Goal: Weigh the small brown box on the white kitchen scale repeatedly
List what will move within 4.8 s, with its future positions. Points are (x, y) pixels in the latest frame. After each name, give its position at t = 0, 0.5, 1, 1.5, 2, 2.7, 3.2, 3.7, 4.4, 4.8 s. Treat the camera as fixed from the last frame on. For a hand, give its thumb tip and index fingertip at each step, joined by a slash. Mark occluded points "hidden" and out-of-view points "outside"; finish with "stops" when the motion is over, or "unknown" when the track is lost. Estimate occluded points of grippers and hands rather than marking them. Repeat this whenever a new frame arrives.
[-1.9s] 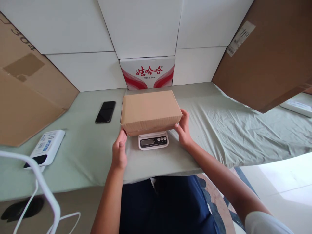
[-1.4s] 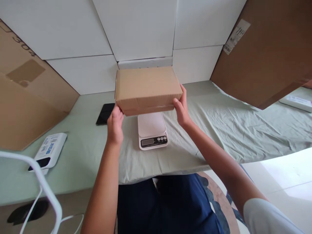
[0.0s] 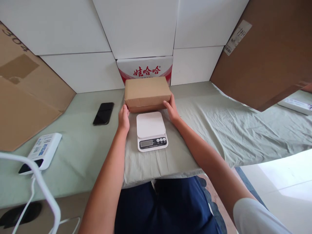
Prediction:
small brown cardboard box: (147, 94) (147, 111) (149, 113) (150, 113) (145, 90) (148, 97) (148, 97) (145, 90) (148, 114) (148, 114)
left hand: (124, 103)/(131, 100) (111, 142)/(122, 125) (116, 142)/(125, 125) (116, 141)/(124, 125) (103, 114)/(118, 99) (124, 104)/(130, 101) (123, 104)/(130, 102) (118, 114)/(124, 103) (119, 141)/(123, 125) (118, 141)/(120, 124)
right hand: (164, 100)/(166, 89) (173, 129)/(175, 109) (174, 125)/(175, 109) (175, 124)/(176, 108) (176, 106)/(177, 87) (165, 99)/(167, 92) (165, 101)/(166, 93) (170, 104)/(172, 90) (173, 123)/(174, 109) (175, 123)/(176, 107)

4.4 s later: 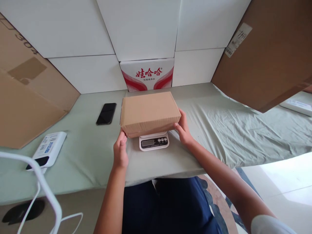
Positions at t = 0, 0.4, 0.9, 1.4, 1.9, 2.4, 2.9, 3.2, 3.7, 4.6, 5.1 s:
small brown cardboard box: (150, 114) (150, 114) (147, 89) (149, 98) (149, 98) (150, 91) (151, 111) (151, 112) (152, 112) (150, 94) (151, 98)
left hand: (122, 140)/(125, 125) (121, 140)/(123, 124) (120, 104)/(127, 95) (125, 106)/(130, 101) (126, 105)/(130, 101) (124, 112)/(127, 100) (120, 138)/(125, 122) (120, 136)/(126, 123) (121, 136)/(125, 121) (128, 105)/(134, 102) (126, 106)/(131, 102)
right hand: (175, 123)/(175, 109) (176, 123)/(177, 107) (169, 98)/(171, 85) (166, 101)/(168, 93) (166, 102)/(166, 94) (172, 103)/(173, 89) (177, 121)/(177, 107) (177, 120)/(176, 110) (179, 120)/(179, 109) (166, 100)/(167, 91) (167, 101)/(169, 93)

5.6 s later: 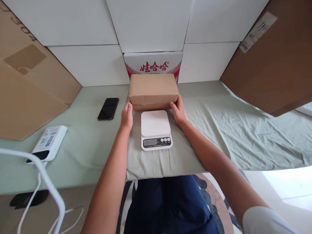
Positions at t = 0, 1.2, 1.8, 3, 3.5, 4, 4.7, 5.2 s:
small brown cardboard box: (154, 92) (155, 112) (156, 112) (154, 89) (152, 95) (152, 95) (152, 89) (156, 111)
left hand: (128, 103)/(135, 100) (122, 138)/(129, 122) (124, 139)/(132, 123) (128, 98)/(133, 92) (125, 101)/(131, 98) (128, 102)/(134, 100) (122, 112)/(129, 102) (128, 137)/(131, 119)
right hand: (171, 101)/(171, 92) (190, 119)/(185, 107) (188, 123)/(181, 113) (175, 94)/(174, 88) (174, 98)/(173, 94) unknown

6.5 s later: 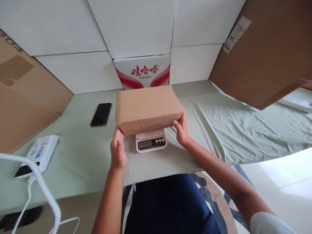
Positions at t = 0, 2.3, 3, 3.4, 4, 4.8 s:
small brown cardboard box: (148, 110) (144, 94) (145, 114) (147, 114) (148, 114) (144, 96)
right hand: (174, 121)/(176, 103) (164, 107)/(168, 91) (168, 128)/(171, 107) (168, 126)/(172, 107) (172, 125)/(176, 105) (163, 99)/(164, 90)

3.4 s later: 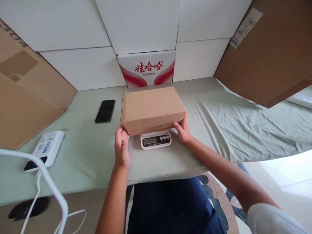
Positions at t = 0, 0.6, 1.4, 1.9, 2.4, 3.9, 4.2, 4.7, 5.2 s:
small brown cardboard box: (153, 110) (153, 111) (149, 93) (150, 95) (147, 87) (154, 111) (154, 111) (154, 109) (148, 89)
left hand: (124, 141)/(125, 123) (124, 140)/(126, 121) (124, 103)/(131, 100) (126, 102)/(132, 97) (117, 110)/(125, 97) (120, 138)/(125, 117) (123, 138)/(129, 119) (123, 138)/(130, 117) (121, 98)/(129, 91)
right hand: (174, 123)/(178, 104) (178, 121)/(182, 102) (169, 95)/(169, 86) (170, 95)/(170, 87) (172, 102)/(176, 82) (182, 122)/(185, 104) (182, 122)/(182, 104) (182, 120)/(182, 102) (168, 93)/(170, 80)

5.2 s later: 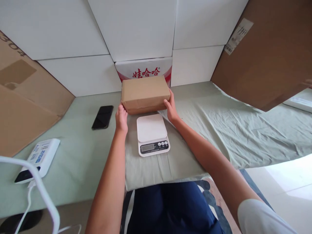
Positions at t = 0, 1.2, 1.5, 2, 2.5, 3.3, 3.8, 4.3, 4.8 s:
small brown cardboard box: (145, 95) (147, 97) (150, 100) (150, 114) (150, 116) (149, 116) (145, 87) (147, 97) (147, 98)
left hand: (117, 104)/(126, 97) (122, 106)/(129, 103) (117, 124)/(128, 110) (117, 146)/(128, 126) (117, 145)/(127, 127) (117, 145)/(125, 127) (114, 100)/(127, 94) (123, 107)/(131, 101) (120, 105)/(128, 101)
right hand: (165, 98)/(166, 85) (168, 99)/(166, 93) (176, 114)/(176, 99) (176, 128)/(177, 111) (175, 128)/(176, 113) (174, 127)/(174, 113) (168, 94)/(169, 83) (163, 100)/(164, 94) (163, 100)/(165, 93)

